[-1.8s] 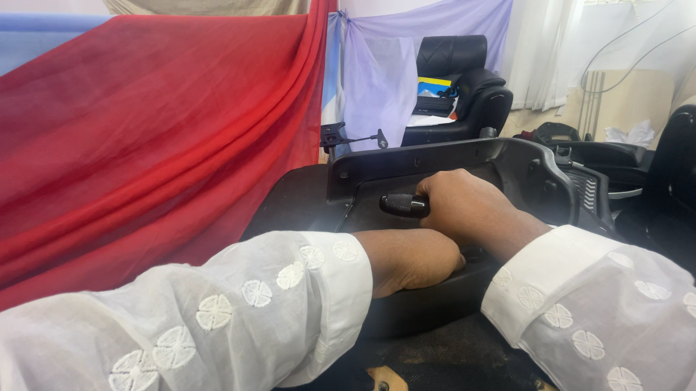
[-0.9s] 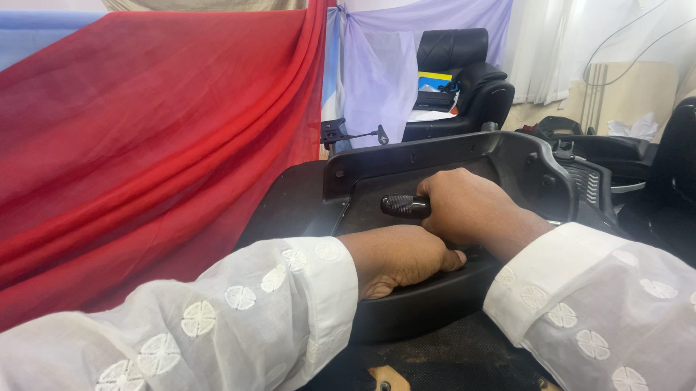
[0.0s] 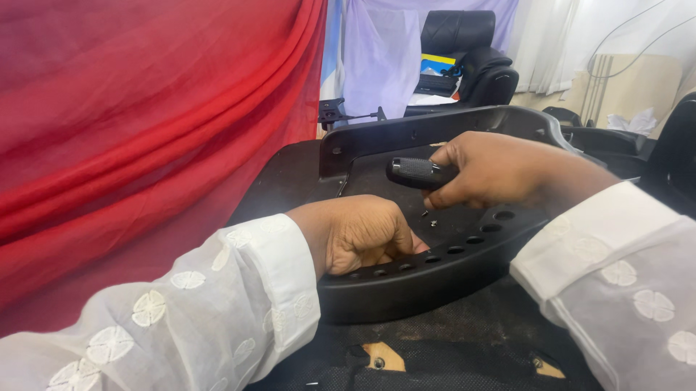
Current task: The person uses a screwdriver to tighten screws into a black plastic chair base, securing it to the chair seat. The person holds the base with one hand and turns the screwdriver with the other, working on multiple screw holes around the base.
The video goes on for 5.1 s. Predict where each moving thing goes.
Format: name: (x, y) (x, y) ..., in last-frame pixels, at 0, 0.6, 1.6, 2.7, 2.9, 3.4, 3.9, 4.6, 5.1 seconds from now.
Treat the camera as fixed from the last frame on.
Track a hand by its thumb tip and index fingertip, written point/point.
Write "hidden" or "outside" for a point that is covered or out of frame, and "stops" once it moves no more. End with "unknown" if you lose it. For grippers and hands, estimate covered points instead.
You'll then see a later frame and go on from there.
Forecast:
black-handled screwdriver: (444, 176) (438, 193) (427, 216) (425, 221) (426, 221) (422, 222) (431, 215) (435, 111) (451, 114)
left hand: (415, 256)/(433, 260) (408, 217)/(418, 241) (376, 175)/(420, 228) (377, 175)/(419, 232) (380, 175)/(421, 232) (424, 187)/(431, 236) (411, 222)/(418, 251) (426, 248)/(428, 261) (420, 241)/(425, 254)
right hand: (430, 210)/(433, 200) (426, 245)/(426, 229) (436, 249)/(424, 243) (422, 256)/(408, 243) (424, 258)/(409, 246) (428, 249)/(424, 244) (432, 247)/(424, 247) (440, 80)/(427, 74) (459, 82)/(446, 68)

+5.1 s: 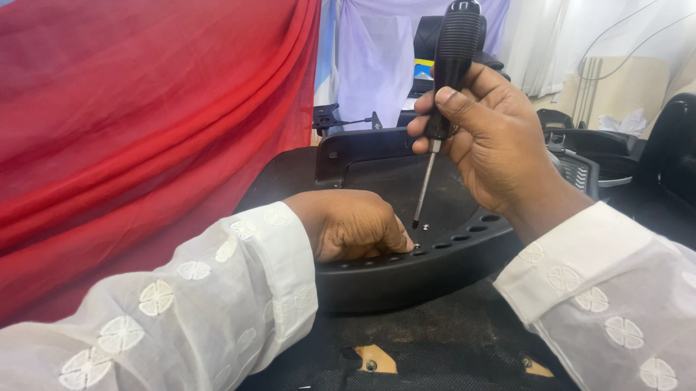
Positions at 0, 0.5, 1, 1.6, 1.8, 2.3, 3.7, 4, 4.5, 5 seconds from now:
black-handled screwdriver: (439, 119) (436, 129) (434, 130) (433, 130) (431, 131) (431, 127) (429, 132) (437, 130) (435, 134) (428, 134)
left hand: (413, 245)/(419, 257) (405, 240)/(409, 246) (407, 239)/(411, 250) (411, 242)/(413, 250) (411, 242)/(412, 248) (408, 243)/(410, 246) (423, 213)/(418, 221) (425, 213)/(417, 239) (433, 220)/(407, 233) (429, 222)/(401, 235)
right hand: (446, 89)/(433, 75) (444, 94)/(433, 85) (443, 95)/(432, 84) (442, 96)/(430, 85) (435, 98)/(427, 84) (405, 118)/(457, 19) (425, 115)/(414, 104) (411, 124)/(418, 109) (417, 100)/(409, 110) (425, 123)/(410, 108)

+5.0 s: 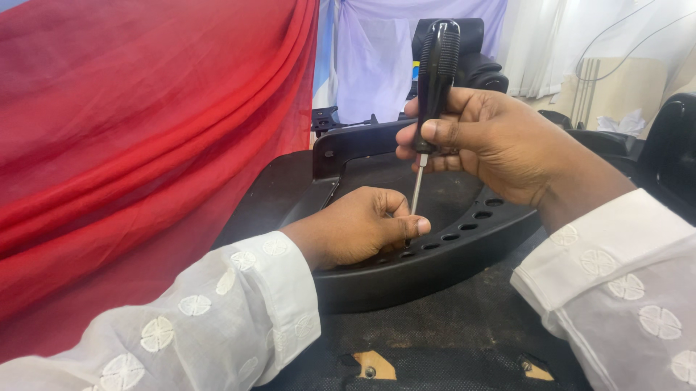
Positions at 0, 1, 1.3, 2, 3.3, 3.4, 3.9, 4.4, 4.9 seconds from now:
black-handled screwdriver: (426, 137) (424, 134) (428, 138) (411, 134) (428, 135) (429, 134) (424, 134) (424, 131) (411, 135)
left hand: (428, 224)/(401, 237) (423, 228)/(414, 239) (427, 227)/(407, 236) (422, 238)/(407, 244) stops
right hand: (424, 125)/(409, 111) (420, 139)/(411, 119) (400, 149)/(409, 122) (392, 146)/(400, 125) (395, 142)/(409, 124) (400, 133)/(404, 124) (417, 142)/(407, 124) (400, 130)/(399, 125) (405, 152)/(396, 125)

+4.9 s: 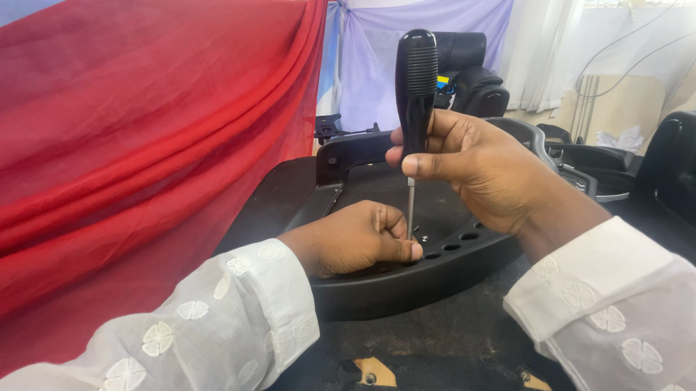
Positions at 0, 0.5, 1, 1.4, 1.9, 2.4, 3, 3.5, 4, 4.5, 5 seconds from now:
black-handled screwdriver: (413, 146) (425, 145) (423, 145) (427, 145) (412, 145) (415, 144) (427, 146) (424, 147) (423, 145) (408, 146) (416, 147)
right hand: (407, 162)/(399, 135) (417, 132)/(399, 125) (397, 148)/(403, 134) (425, 126)/(405, 119) (398, 146)/(391, 132) (388, 139)/(387, 108) (403, 59)/(413, 64) (401, 60)/(415, 60) (414, 23)/(416, 57) (406, 42)/(399, 68) (394, 49)/(403, 67)

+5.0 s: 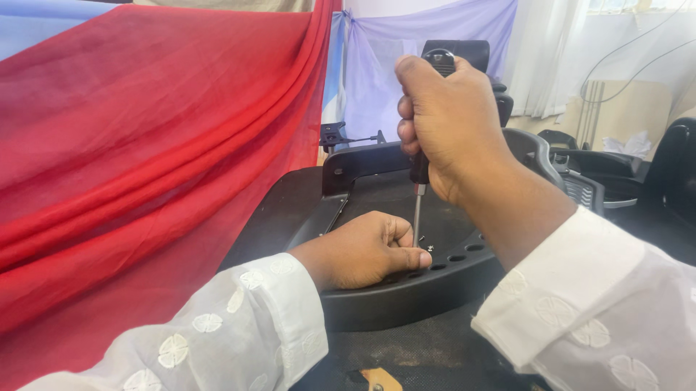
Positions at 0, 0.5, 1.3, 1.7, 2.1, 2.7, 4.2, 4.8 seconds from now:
black-handled screwdriver: (422, 159) (412, 158) (425, 161) (402, 159) (417, 160) (423, 163) (414, 161) (410, 162)
right hand: (400, 65)/(409, 82) (387, 74)/(396, 85) (398, 67)/(407, 89) (371, 62)/(377, 92) (385, 65)/(393, 89) (393, 71)/(402, 85) (387, 56)/(390, 85) (383, 66)/(381, 88)

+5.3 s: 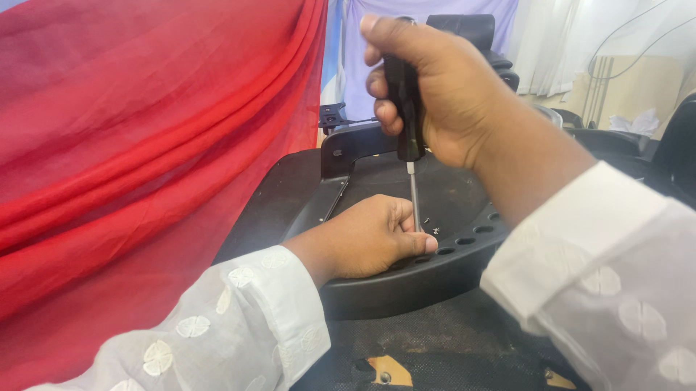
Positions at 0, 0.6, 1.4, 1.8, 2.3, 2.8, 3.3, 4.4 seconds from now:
black-handled screwdriver: (409, 136) (418, 135) (408, 138) (427, 143) (414, 141) (404, 141) (415, 141) (409, 139)
right hand: (381, 26)/(385, 59) (375, 35)/(385, 56) (387, 30)/(380, 57) (404, 43)/(410, 59) (381, 47)/(385, 55) (381, 44)/(379, 63) (377, 37)/(388, 54) (382, 36)/(388, 53)

